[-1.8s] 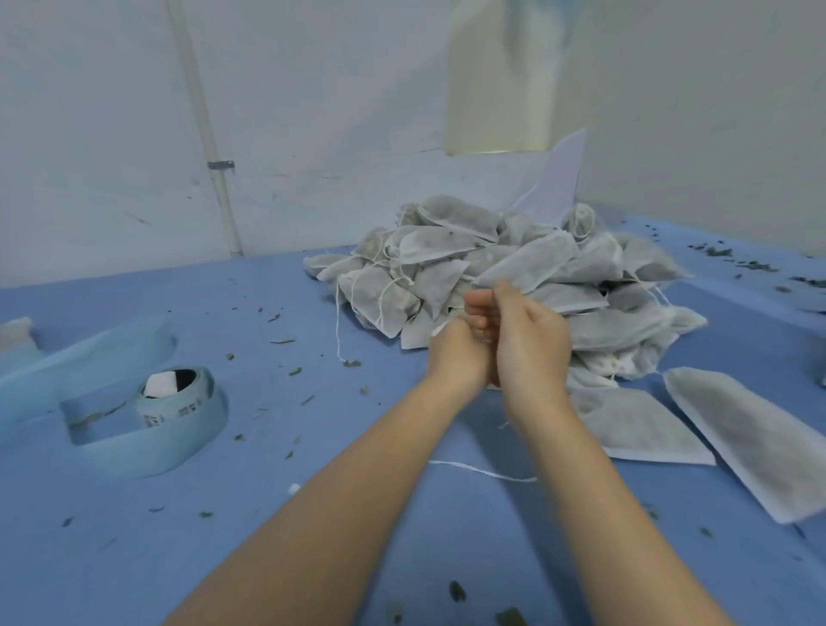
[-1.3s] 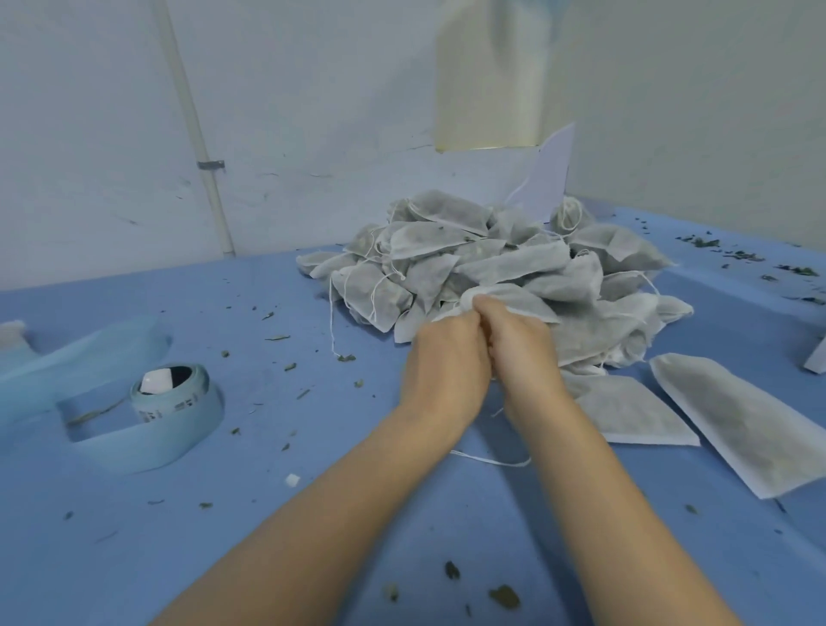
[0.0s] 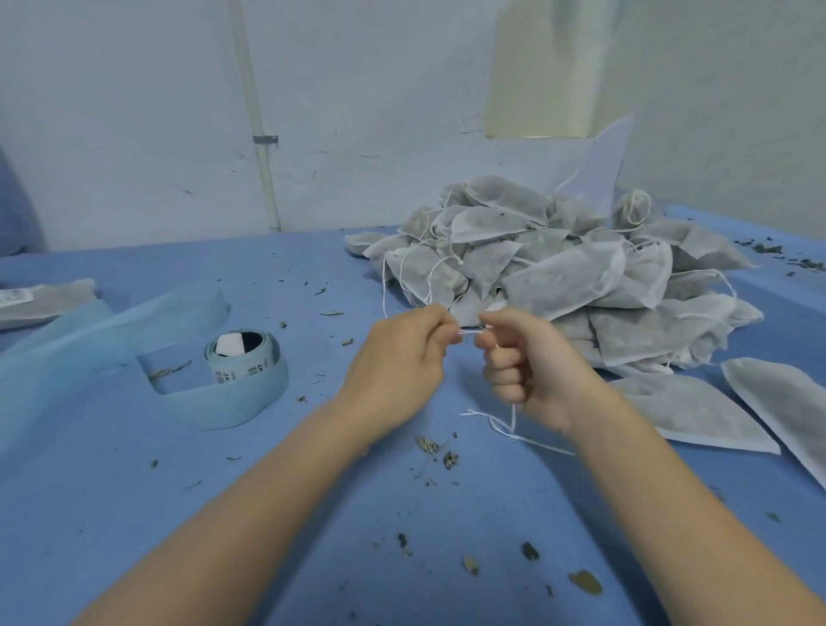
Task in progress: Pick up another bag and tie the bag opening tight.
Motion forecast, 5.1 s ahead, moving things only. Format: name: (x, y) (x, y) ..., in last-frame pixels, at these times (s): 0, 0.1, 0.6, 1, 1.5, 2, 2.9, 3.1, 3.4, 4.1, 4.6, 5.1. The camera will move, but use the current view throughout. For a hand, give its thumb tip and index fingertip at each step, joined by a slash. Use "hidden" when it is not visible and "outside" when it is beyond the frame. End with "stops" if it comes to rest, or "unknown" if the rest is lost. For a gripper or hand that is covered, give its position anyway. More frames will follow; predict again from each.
white mesh drawstring bag: (436, 327) (426, 329) (362, 382) (347, 394) (348, 391) (345, 396) (340, 400) (339, 401) (351, 398) (479, 391) (450, 363) (401, 353)
left hand: (450, 320)/(459, 335) (450, 319)/(459, 320) (451, 321)/(443, 333) (430, 319)/(432, 335) (439, 326)/(456, 343) (429, 323)/(432, 339) (427, 332)/(425, 337) (431, 323)/(432, 326) (444, 313)/(448, 320) (418, 298)/(394, 310) (427, 324)/(450, 342) (377, 326)/(398, 348)
right hand: (477, 318)/(486, 347) (484, 322)/(483, 332) (456, 351)/(421, 306) (442, 349)/(432, 331) (442, 337)/(442, 347) (446, 339)/(440, 344) (447, 331)/(444, 346) (447, 318)/(443, 331) (448, 310)/(439, 323) (499, 285)/(505, 288) (442, 323)/(450, 324) (395, 336)/(395, 340)

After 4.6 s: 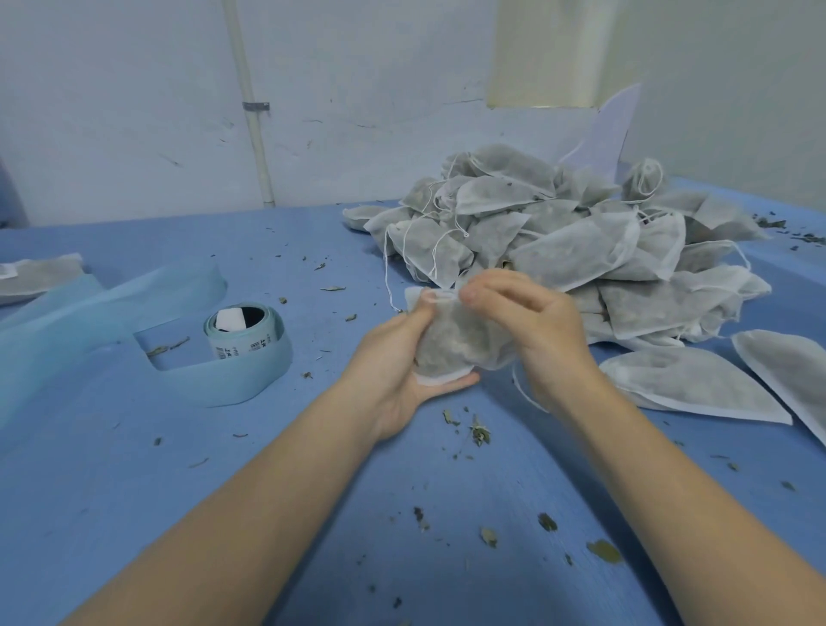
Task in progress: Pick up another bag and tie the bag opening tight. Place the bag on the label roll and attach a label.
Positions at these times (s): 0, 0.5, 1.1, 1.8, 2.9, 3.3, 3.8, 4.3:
white mesh drawstring bag: (457, 338) (393, 330) (200, 271) (236, 287) (244, 288) (246, 288) (252, 289) (243, 289)
label roll with blue backing: (240, 332) (240, 332) (240, 332) (292, 327) (298, 340) (301, 340) (303, 339) (275, 326)
white barcode label: hidden hidden hidden hidden (299, 342) (295, 346) (291, 349) (268, 398)
left hand: (437, 297)/(461, 315) (387, 298)/(407, 321) (176, 248)/(192, 271) (218, 256)/(213, 284) stops
right hand: (454, 295)/(463, 295) (406, 309)/(406, 312) (264, 358)/(285, 297) (236, 353)/(275, 310) (296, 334)/(313, 343) (297, 336)/(318, 347) (288, 362)/(309, 364) (262, 416)/(276, 406)

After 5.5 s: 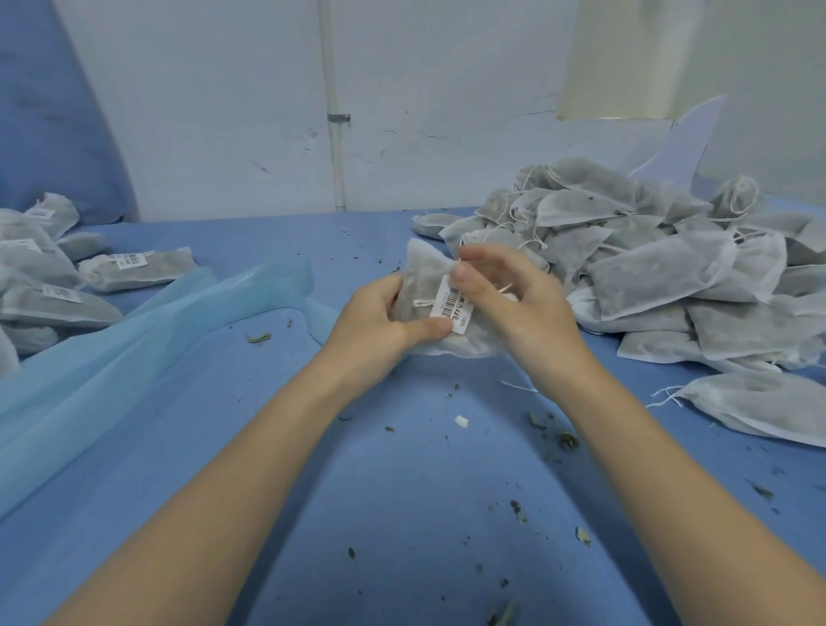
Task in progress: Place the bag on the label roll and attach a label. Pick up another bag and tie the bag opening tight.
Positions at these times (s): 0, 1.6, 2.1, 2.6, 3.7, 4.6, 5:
white mesh drawstring bag: (449, 303) (13, 211) hidden hidden hidden hidden hidden
white mesh drawstring bag: (764, 405) (764, 405) (825, 410) (693, 339) hidden (458, 379) (456, 382)
left hand: (448, 323)/(448, 299) (393, 236)/(409, 249) (680, 350)/(666, 323) (671, 317)/(654, 349) (577, 323)/(547, 335) (565, 314)/(560, 330) (539, 312)/(557, 329)
right hand: (448, 273)/(452, 253) (374, 231)/(335, 253) (664, 287)/(640, 299) (748, 303)/(719, 333) (581, 288)/(580, 330) (560, 327)/(527, 290) (547, 327)/(574, 327)

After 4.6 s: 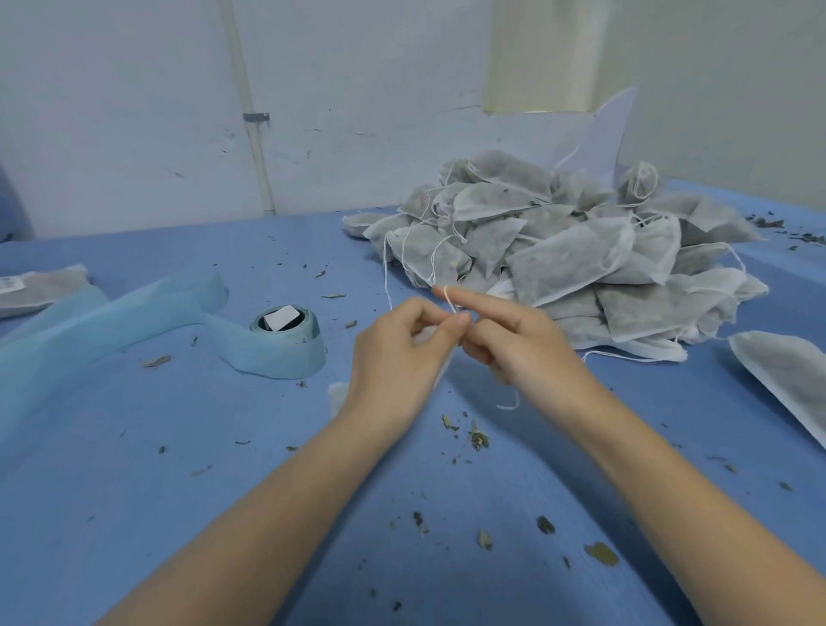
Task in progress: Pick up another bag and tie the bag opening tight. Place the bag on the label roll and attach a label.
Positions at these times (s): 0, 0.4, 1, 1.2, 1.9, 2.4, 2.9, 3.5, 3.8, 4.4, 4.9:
white mesh drawstring bag: (361, 387) (363, 392) (397, 405) (348, 393) (344, 395) (351, 392) (446, 396) (467, 422) (479, 361) (438, 353) (219, 282)
left hand: (466, 310)/(464, 327) (444, 310)/(461, 326) (473, 329)/(486, 346) (473, 325)/(482, 341) (458, 334)/(469, 327) (440, 314)/(440, 327) (436, 306)/(444, 311) (425, 298)/(426, 298) (460, 309)/(447, 376) (430, 323)/(434, 327) (224, 268)/(240, 275)
right hand: (466, 323)/(428, 288) (454, 324)/(478, 323) (470, 327)/(460, 347) (473, 320)/(481, 347) (476, 324)/(470, 333) (461, 323)/(453, 328) (455, 314)/(464, 325) (457, 308)/(462, 308) (519, 258)/(532, 257) (433, 332)/(440, 324) (339, 352)/(349, 303)

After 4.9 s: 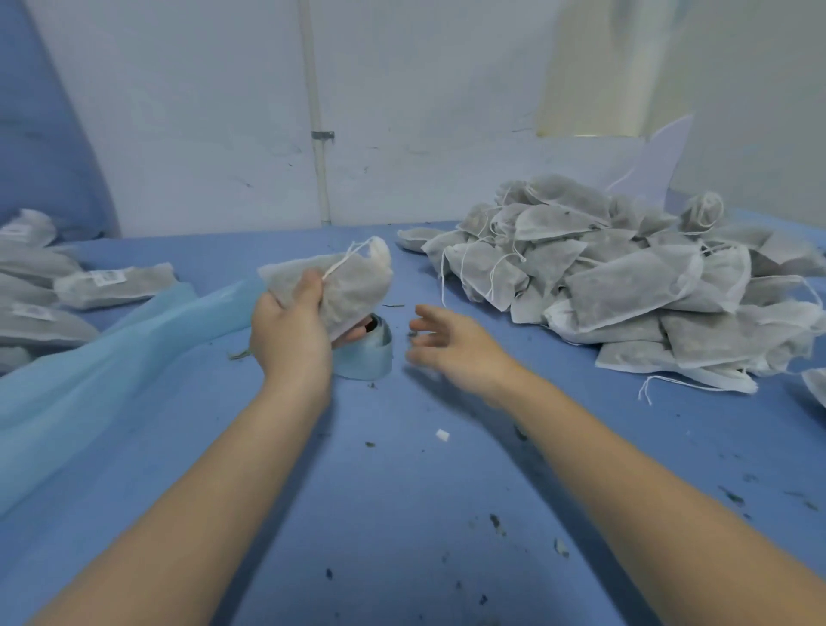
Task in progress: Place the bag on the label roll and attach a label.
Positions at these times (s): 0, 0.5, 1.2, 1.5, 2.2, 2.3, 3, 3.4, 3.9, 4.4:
white mesh drawstring bag: (338, 287) (307, 282) (339, 300) (342, 299) (347, 299) (350, 299) (352, 302) (348, 294) (415, 312) (436, 327)
label roll with blue backing: (363, 343) (348, 334) (355, 350) (356, 350) (357, 355) (357, 355) (354, 344) stops
white barcode label: hidden hidden (368, 349) (371, 349) (366, 367) (362, 369) (359, 373) (363, 366) (420, 308) (441, 330)
left hand: (316, 274)/(328, 281) (277, 269)/(286, 276) (314, 279)/(316, 288) (317, 282)/(315, 293) (317, 282)/(314, 301) (321, 282)/(318, 301) (325, 284)/(319, 306) (329, 275)/(321, 298) (408, 287)/(401, 300) (436, 347)/(432, 315)
right hand: (406, 358)/(414, 312) (323, 361)/(345, 326) (359, 356)/(372, 328) (363, 353)/(373, 339) (345, 402)/(361, 369) (345, 411)/(354, 372) (364, 379)/(368, 379) (362, 356)/(368, 363) (414, 304)/(427, 299) (428, 292)/(427, 302)

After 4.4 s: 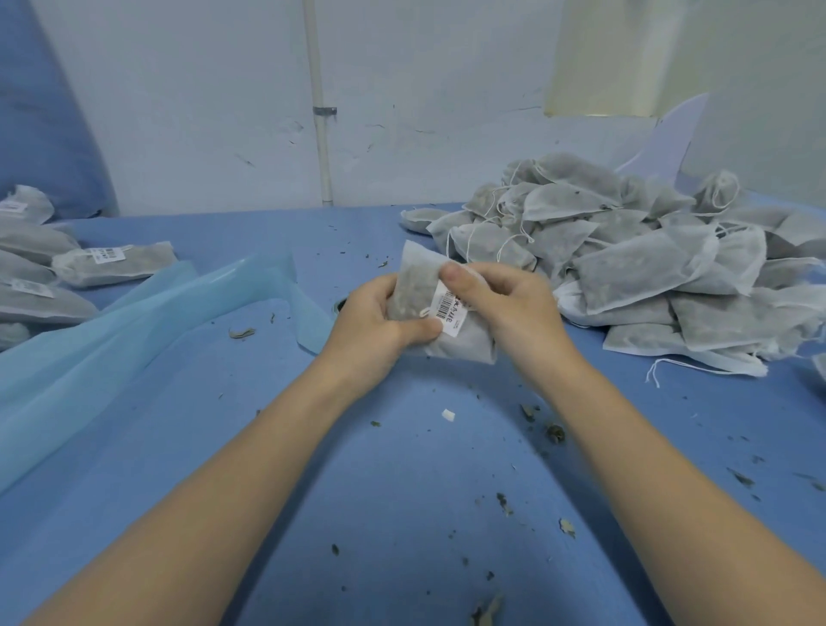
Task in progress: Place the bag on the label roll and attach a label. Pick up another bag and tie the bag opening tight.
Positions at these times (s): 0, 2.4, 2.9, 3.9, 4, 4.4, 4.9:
white mesh drawstring bag: (645, 266) (671, 257) (607, 250) (449, 412) (434, 416) (392, 381) (392, 381)
left hand: (444, 327)/(440, 293) (607, 281)/(595, 258) (594, 299)/(555, 243) (512, 345)/(500, 274) (493, 340)/(490, 288) (506, 311)/(498, 333) (476, 296)/(485, 300)
right hand: (437, 270)/(435, 280) (641, 285)/(624, 268) (589, 283)/(595, 298) (501, 296)/(508, 343) (513, 292)/(511, 328) (521, 296)/(543, 346) (507, 318)/(481, 288)

